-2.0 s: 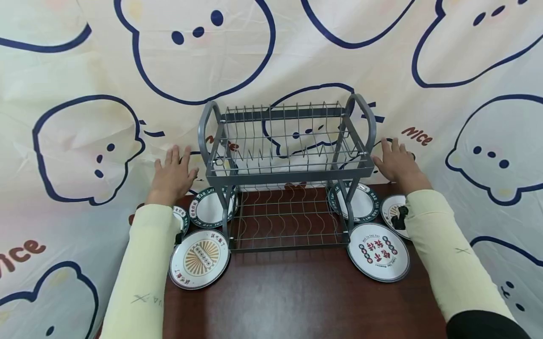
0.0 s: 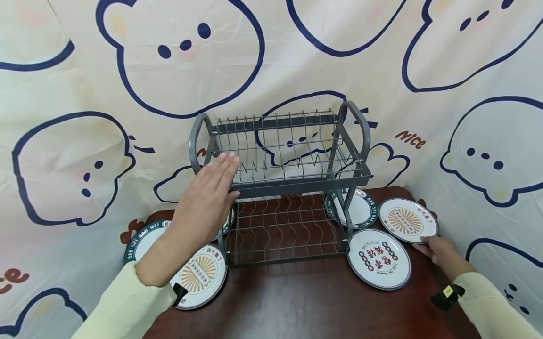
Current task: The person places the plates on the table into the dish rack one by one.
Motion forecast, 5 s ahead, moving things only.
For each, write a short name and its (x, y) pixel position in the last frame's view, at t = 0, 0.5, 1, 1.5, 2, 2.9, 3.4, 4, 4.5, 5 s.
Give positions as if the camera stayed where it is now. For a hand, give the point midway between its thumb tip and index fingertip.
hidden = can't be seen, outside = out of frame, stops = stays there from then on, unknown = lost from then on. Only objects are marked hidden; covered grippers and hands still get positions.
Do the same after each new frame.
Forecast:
white plate with orange sunburst: (408, 220) (413, 215) (415, 201) (408, 190) (407, 180) (410, 162) (413, 148) (418, 124) (406, 108) (391, 94)
right hand: (421, 238) (422, 232) (430, 217) (427, 203) (428, 193) (434, 168) (439, 152) (448, 127) (440, 108) (425, 89)

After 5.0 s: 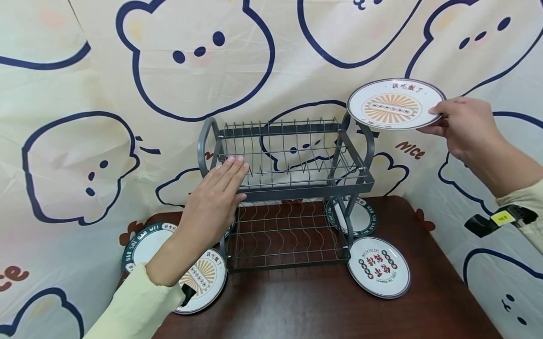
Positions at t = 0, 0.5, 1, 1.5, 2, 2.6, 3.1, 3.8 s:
white plate with orange sunburst: (396, 105) (380, 99) (363, 112) (350, 124) (353, 126) stops
right hand: (427, 101) (406, 91) (383, 97) (362, 107) (366, 112) (367, 114) (364, 115) (381, 116)

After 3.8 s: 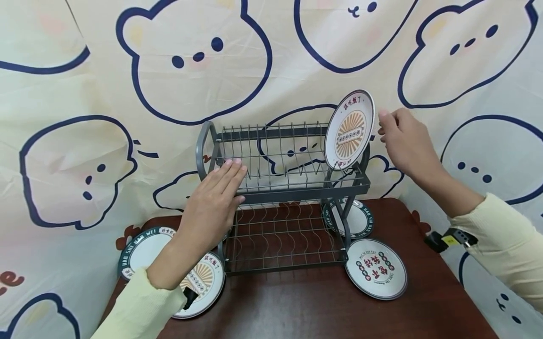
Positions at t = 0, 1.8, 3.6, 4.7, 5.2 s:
white plate with green lettered rim: (149, 253) (149, 253) (151, 249) (143, 214) (140, 196)
right hand: (376, 119) (360, 187) stops

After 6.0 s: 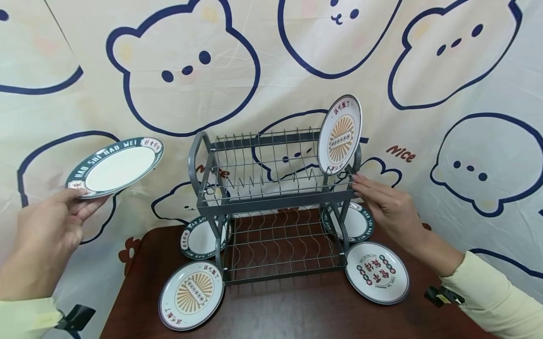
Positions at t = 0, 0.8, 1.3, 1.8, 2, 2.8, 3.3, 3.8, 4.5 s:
white plate with green lettered rim: (115, 168) (150, 136) (192, 126) (223, 125) (231, 126) (265, 131) (265, 129) (265, 133) (292, 120)
left hand: (69, 180) (103, 145) (148, 134) (179, 130) (188, 129) (224, 135) (223, 134) (225, 137) (221, 186)
right hand: (351, 190) (350, 191) (351, 191) (351, 191) (351, 191) (354, 180) (305, 125) (295, 128) (315, 102)

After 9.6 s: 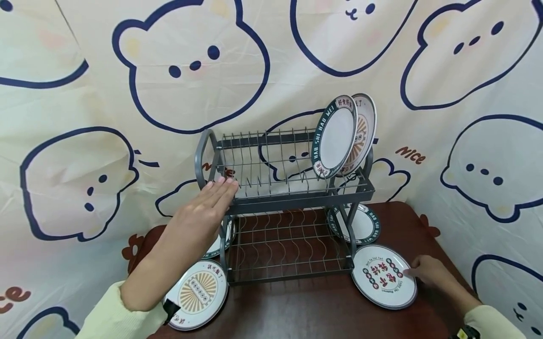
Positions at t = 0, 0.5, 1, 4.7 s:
white plate with red characters: (384, 277) (385, 277) (389, 276) (421, 91)
right hand: (404, 274) (402, 275) (406, 274) (462, 95)

